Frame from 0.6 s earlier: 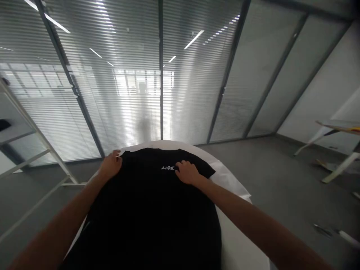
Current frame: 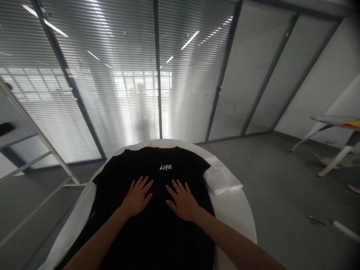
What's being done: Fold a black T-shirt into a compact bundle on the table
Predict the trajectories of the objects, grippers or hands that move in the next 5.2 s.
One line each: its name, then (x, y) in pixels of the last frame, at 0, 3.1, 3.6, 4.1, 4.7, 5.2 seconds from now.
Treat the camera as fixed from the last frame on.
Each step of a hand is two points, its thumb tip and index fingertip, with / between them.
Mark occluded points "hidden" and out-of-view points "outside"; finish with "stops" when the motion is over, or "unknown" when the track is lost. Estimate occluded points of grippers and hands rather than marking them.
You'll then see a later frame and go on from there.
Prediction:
black T-shirt with white and yellow print: (159, 206) (162, 194) (162, 196) (162, 194) stops
left hand: (151, 194)/(153, 181) (126, 152)/(124, 151) (124, 151)/(120, 154) (128, 160)/(124, 150) (128, 160)/(125, 150) unknown

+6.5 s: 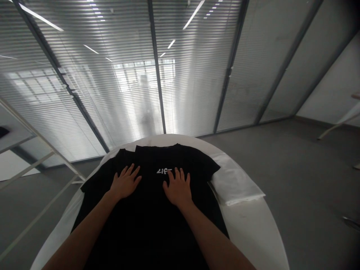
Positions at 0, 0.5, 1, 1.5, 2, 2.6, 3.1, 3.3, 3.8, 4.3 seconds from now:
left hand: (141, 177)/(140, 168) (148, 153)/(146, 148) (151, 157)/(148, 151) (152, 175)/(151, 165) (153, 181)/(154, 171) stops

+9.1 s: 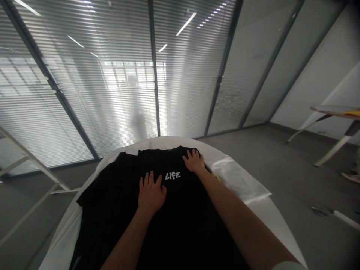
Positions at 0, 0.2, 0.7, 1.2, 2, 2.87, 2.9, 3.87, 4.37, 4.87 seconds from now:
black T-shirt with white and yellow print: (178, 210) (178, 212) (180, 217) (180, 217) (182, 218) (181, 219) (181, 219) (182, 217) (186, 209) (185, 207)
right hand: (183, 157)/(188, 151) (183, 157)/(187, 151) (191, 184)/(193, 172) unknown

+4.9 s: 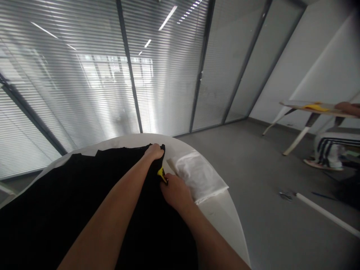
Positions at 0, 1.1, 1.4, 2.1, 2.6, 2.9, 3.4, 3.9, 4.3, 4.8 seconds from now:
black T-shirt with white and yellow print: (141, 210) (98, 218) (99, 220) (100, 234) (96, 240) (98, 241) (115, 232) (136, 220) (136, 227) (131, 246)
left hand: (163, 152)/(161, 152) (94, 157)/(96, 156) (93, 160)/(91, 160) (53, 218)/(53, 222) (35, 252)/(34, 238) outside/(26, 259) (48, 260)/(56, 233) outside/(110, 258) outside/(100, 265) outside
right hand: (164, 184)/(164, 182) outside outside (125, 223)/(125, 212) (120, 219)/(120, 233) (116, 223)/(117, 228) (140, 192)/(143, 196) (155, 181)/(158, 173) (151, 198)/(152, 189) (177, 248)/(170, 222)

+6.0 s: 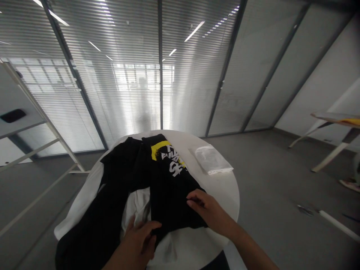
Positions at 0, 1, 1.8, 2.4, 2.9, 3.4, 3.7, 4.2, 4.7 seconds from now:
black T-shirt with white and yellow print: (171, 182) (171, 184) (173, 189) (170, 189) (171, 184) (170, 179) (170, 177) (172, 179) (173, 175)
left hand: (151, 238)/(162, 227) (156, 242)/(168, 234) (161, 212)/(165, 201) (144, 156)/(144, 156) (155, 151)/(154, 147) (154, 144)/(154, 141) (156, 145)/(156, 141) (160, 146)/(160, 139) (162, 138)/(161, 129)
right hand: (189, 202)/(187, 203) (201, 219)/(195, 219) (170, 246)/(163, 244) (204, 225)/(196, 215) (197, 194)/(192, 193) (173, 146)/(175, 143) (176, 151)/(174, 147) (179, 146)/(181, 142) (178, 142)/(176, 145)

